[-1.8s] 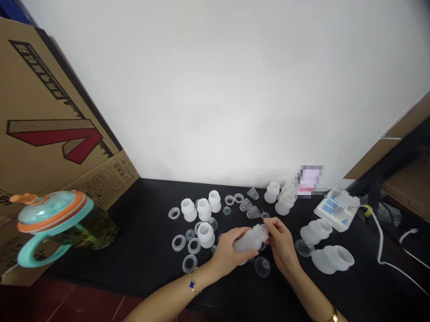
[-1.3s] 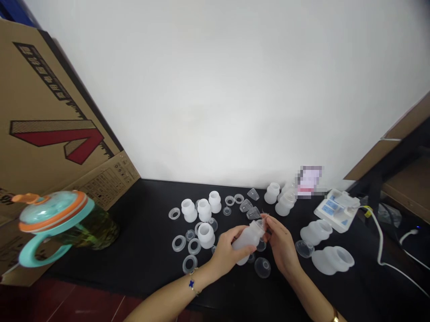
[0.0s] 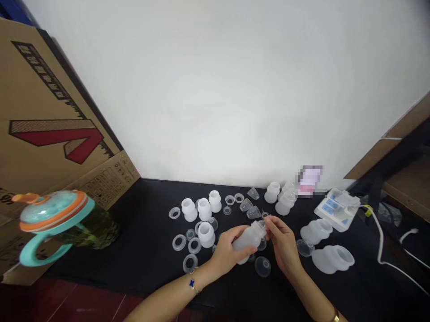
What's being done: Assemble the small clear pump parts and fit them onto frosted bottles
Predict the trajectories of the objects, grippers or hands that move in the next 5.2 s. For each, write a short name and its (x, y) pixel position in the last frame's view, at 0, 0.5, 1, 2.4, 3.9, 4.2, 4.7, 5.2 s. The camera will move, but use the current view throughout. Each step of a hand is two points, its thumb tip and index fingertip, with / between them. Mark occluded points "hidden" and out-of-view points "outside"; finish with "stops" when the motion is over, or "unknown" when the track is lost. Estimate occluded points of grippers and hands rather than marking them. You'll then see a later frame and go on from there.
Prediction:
frosted bottle with clear spout top: (249, 239) (249, 239) (249, 238) (249, 241) (250, 239) (250, 243) (249, 255) (250, 255)
left hand: (257, 248)/(254, 230) (258, 250)/(254, 230) (259, 250)/(253, 229) (256, 247)/(256, 234) (256, 253)/(250, 229) (259, 252)/(255, 235) (254, 251)/(260, 251) (256, 255)/(259, 254)
right hand: (265, 219)/(264, 221) (266, 218)/(266, 223) (266, 218)/(266, 223) (264, 219)/(260, 223) (263, 221)/(270, 237) (264, 220)/(264, 226) (264, 226)/(272, 245) (261, 226)/(276, 246)

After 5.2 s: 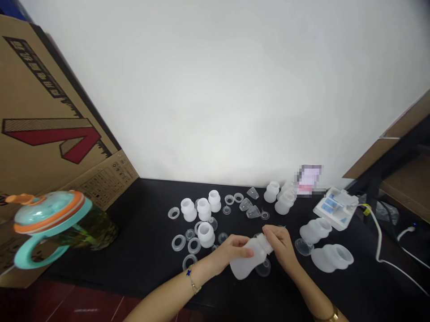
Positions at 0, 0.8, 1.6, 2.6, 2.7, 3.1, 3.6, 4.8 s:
frosted bottle with clear spout top: (250, 255) (252, 255) (251, 253) (252, 249) (252, 250) (252, 248) (241, 230) (238, 217)
left hand: (256, 255)/(259, 253) (260, 262)/(263, 253) (262, 265)/(256, 259) (260, 263)/(254, 252) (261, 263)/(254, 250) (261, 261)/(257, 244) (246, 228)/(246, 219) (242, 227)/(244, 217)
right hand: (261, 226)/(275, 246) (261, 226)/(275, 245) (259, 226)/(272, 241) (259, 226)/(272, 240) (260, 227)/(272, 241) (258, 225)/(272, 239) (249, 230)/(249, 223) (250, 235)/(243, 226)

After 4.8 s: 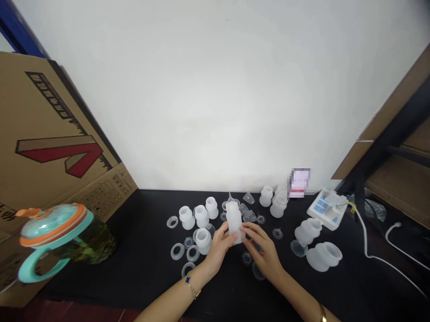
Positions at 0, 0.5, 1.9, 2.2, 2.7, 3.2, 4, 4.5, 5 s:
frosted bottle with clear spout top: (234, 222) (235, 221) (237, 223) (237, 223) (237, 224) (239, 225) (241, 227) (241, 228) (241, 234)
clear dome cap: hidden (258, 248) (255, 242) (252, 239) (265, 216) (266, 218) (262, 218) (263, 217) (266, 215)
right hand: (246, 239)/(239, 231) (249, 237)/(246, 224) (256, 247)/(252, 237) (252, 245)/(247, 233) (270, 211)/(263, 203) (269, 213)/(260, 213) (266, 212)/(256, 212) (267, 210)/(263, 214) (269, 209)/(264, 214)

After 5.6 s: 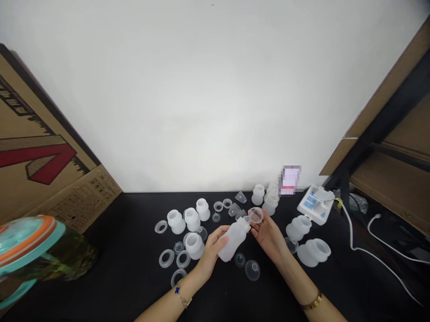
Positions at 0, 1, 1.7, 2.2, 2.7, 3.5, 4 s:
right hand: (261, 207)/(254, 210) (262, 211)/(256, 208) (259, 214)/(255, 210) stops

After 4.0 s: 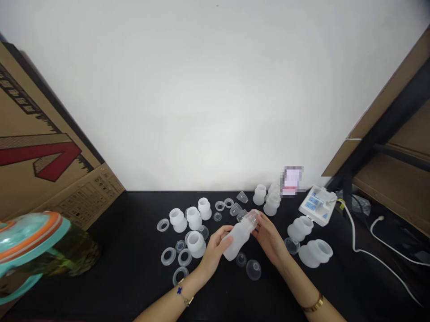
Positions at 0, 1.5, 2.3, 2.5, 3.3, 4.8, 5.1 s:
left hand: (234, 235)/(237, 230) (234, 235)/(237, 231) (234, 235)/(236, 229) (234, 235)/(236, 229) (235, 236)/(237, 229) (234, 236)/(234, 227) (234, 237)/(234, 222)
right hand: (258, 214)/(252, 211) (257, 214)/(252, 212) (257, 215)/(252, 212) (257, 215)/(252, 212) (257, 215)/(251, 211) (249, 223)/(250, 204) (246, 227)/(248, 203)

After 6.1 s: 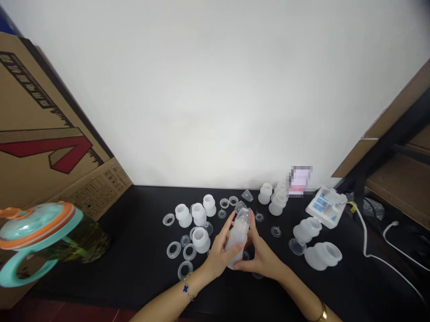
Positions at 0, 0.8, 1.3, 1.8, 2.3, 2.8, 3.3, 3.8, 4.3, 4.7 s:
frosted bottle with clear spout top: (236, 243) (234, 242) (235, 244) (234, 244) (234, 243) (234, 244) (234, 245) (234, 244) (229, 237) (233, 238)
clear dome cap: (243, 217) (239, 213) (240, 215) (240, 215) (240, 215) (240, 215) (240, 216) (240, 216) (235, 209) (238, 211)
left hand: (242, 242)/(232, 213) (238, 238)/(231, 211) (239, 240)/(234, 213) (238, 240)/(234, 214) (238, 239)/(234, 214) (239, 241)/(239, 218) (239, 242)/(239, 219) (240, 243)/(240, 221) (235, 236)/(231, 214) (240, 238)/(231, 210)
right hand: (235, 265)/(251, 209) (232, 274)/(247, 214) (231, 276)/(246, 218) (232, 272)/(244, 220) (233, 269)/(244, 221) (233, 269)/(242, 222) (233, 271)/(242, 222) (233, 270)/(242, 222) (235, 256)/(244, 222) (232, 265)/(242, 218)

